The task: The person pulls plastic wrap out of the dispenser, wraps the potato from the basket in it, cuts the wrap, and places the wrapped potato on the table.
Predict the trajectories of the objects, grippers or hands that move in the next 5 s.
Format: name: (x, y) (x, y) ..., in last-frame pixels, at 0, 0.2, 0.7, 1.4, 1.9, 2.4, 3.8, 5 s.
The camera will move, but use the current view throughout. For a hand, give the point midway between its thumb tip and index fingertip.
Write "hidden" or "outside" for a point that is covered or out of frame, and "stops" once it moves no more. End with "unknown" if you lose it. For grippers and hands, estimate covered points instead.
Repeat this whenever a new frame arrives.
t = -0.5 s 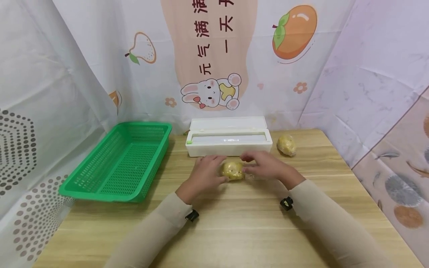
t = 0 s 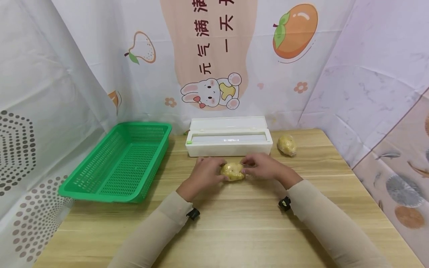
yellow potato: (233, 172) (233, 175) (233, 185) (236, 184) (235, 183) (235, 183) (235, 185) (234, 192)
clear plastic wrap sheet: (234, 173) (234, 176) (237, 187) (239, 190) (236, 191) (235, 189) (233, 181) (232, 184)
left hand: (227, 173) (227, 177) (227, 186) (229, 193) (229, 194) (231, 192) (231, 189) (226, 184)
right hand: (240, 169) (240, 173) (242, 186) (242, 186) (243, 187) (242, 195) (239, 187) (237, 185)

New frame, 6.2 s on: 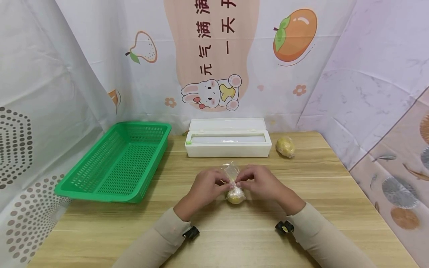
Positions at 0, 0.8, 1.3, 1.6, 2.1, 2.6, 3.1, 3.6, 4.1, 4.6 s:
left hand: (231, 188) (231, 187) (232, 194) (231, 196) (229, 194) (228, 189) (229, 197) (227, 195) (223, 189) (218, 187)
right hand: (236, 185) (237, 182) (237, 190) (240, 193) (238, 193) (239, 192) (237, 190) (238, 182) (240, 184) (242, 188)

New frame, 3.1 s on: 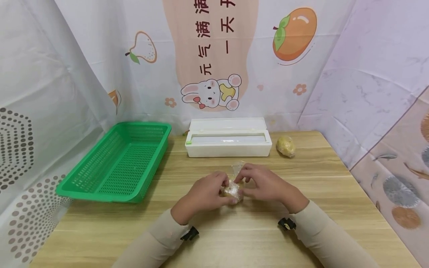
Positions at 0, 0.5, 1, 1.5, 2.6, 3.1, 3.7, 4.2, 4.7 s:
clear plastic wrap sheet: (234, 186) (232, 190) (234, 188) (239, 191) (233, 195) (229, 198) (230, 194) (230, 190) (230, 189)
left hand: (229, 197) (227, 195) (223, 189) (218, 186) (223, 195) (222, 193) (224, 195) (226, 195) (226, 191)
right hand: (237, 190) (238, 181) (240, 183) (242, 188) (238, 189) (235, 195) (231, 194) (234, 191) (234, 192)

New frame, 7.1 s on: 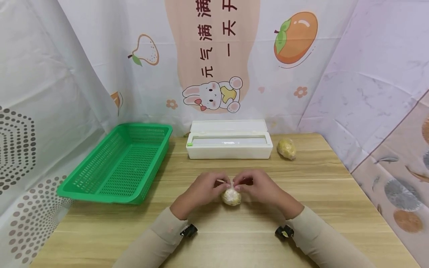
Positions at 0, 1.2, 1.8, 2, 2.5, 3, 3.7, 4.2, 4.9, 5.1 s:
yellow potato: (232, 196) (230, 183) (231, 181) (232, 181) (234, 183) (234, 187) stops
clear plastic wrap sheet: (232, 194) (230, 183) (231, 181) (232, 181) (234, 183) (234, 187) stops
left hand: (228, 189) (227, 184) (230, 181) (228, 177) (231, 178) (231, 185) stops
right hand: (234, 189) (230, 183) (231, 180) (231, 178) (234, 174) (232, 187) stops

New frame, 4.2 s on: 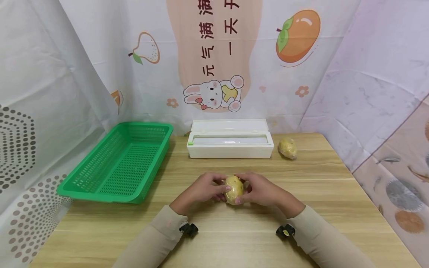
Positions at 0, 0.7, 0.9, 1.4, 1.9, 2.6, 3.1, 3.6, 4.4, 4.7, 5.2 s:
yellow potato: (233, 189) (235, 189) (235, 189) (236, 188) (238, 185) (267, 162) (289, 149) (308, 142) (305, 143) (307, 145) (308, 148)
clear plastic wrap sheet: (233, 189) (235, 189) (235, 189) (236, 188) (238, 185) (267, 162) (289, 149) (308, 142) (305, 143) (307, 145) (308, 148)
left hand: (230, 186) (230, 184) (230, 183) (229, 184) (229, 182) (259, 162) (280, 154) (302, 154) (295, 155) stops
right hand: (232, 190) (234, 189) (234, 190) (237, 188) (238, 186) (269, 163) (293, 151) (312, 142) (309, 142) (312, 144) (312, 145)

